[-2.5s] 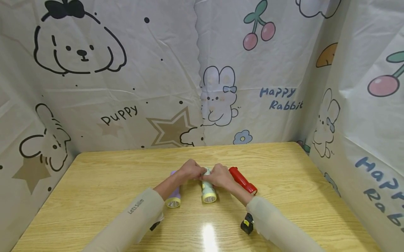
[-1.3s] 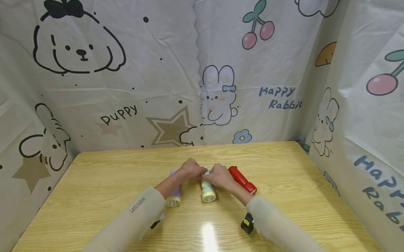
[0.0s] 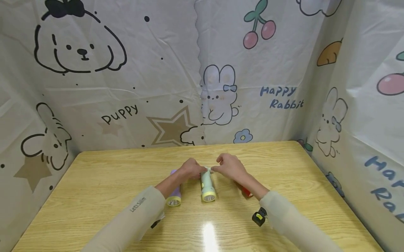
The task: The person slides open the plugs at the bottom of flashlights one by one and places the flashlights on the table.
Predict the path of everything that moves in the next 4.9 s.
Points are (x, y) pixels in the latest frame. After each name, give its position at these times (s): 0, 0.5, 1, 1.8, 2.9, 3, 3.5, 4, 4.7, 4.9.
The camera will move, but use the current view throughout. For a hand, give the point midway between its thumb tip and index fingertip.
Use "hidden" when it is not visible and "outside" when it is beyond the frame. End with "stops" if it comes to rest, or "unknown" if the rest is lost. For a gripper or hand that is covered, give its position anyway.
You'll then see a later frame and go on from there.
red flashlight: (245, 190) (245, 190) (245, 190) (245, 190) (242, 181) (242, 180) (244, 182) (244, 181) stops
right hand: (210, 164) (214, 162) (221, 161) (230, 165) (231, 174) (231, 175) (232, 176) (233, 175) (233, 172) (233, 171)

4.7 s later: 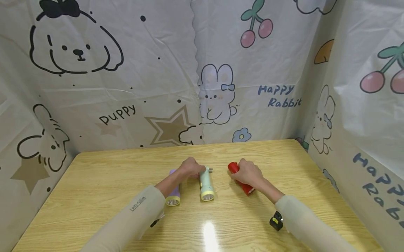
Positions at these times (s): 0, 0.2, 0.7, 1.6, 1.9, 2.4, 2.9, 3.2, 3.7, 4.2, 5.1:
red flashlight: (241, 178) (241, 177) (241, 174) (239, 172) (239, 171) (237, 169) (236, 167) (236, 166) (236, 164) (235, 162) (233, 161)
left hand: (198, 170) (199, 170) (199, 169) (199, 168) (198, 163) (197, 156) (200, 154) (203, 153) (208, 148) (211, 147) (216, 144)
right hand: (231, 172) (232, 170) (232, 167) (231, 163) (230, 161) (228, 160) (228, 159) (228, 157) (228, 156) stops

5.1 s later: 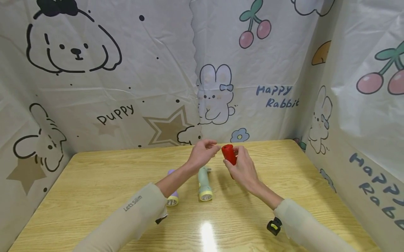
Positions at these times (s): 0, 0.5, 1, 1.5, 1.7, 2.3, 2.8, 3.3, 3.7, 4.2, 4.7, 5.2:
left hand: (214, 144) (218, 147) (220, 148) (221, 148) (221, 147) (220, 148) (221, 148) (221, 149) (221, 148) stops

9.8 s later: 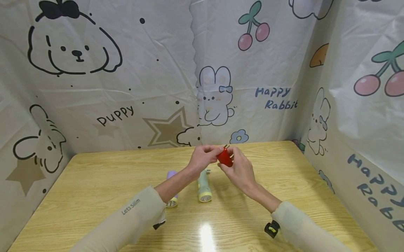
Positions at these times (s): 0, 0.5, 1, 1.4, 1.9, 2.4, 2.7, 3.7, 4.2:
red flashlight: (227, 160) (227, 164) (227, 166) (227, 168) (228, 170) (229, 170) (228, 171) (230, 174) (230, 175)
left hand: (217, 149) (218, 152) (217, 152) (217, 153) (218, 155) (219, 154) (219, 155) (219, 158) (219, 159)
right hand: (218, 157) (219, 158) (218, 159) (218, 161) (218, 162) (219, 162) (219, 163) (220, 166) (221, 167)

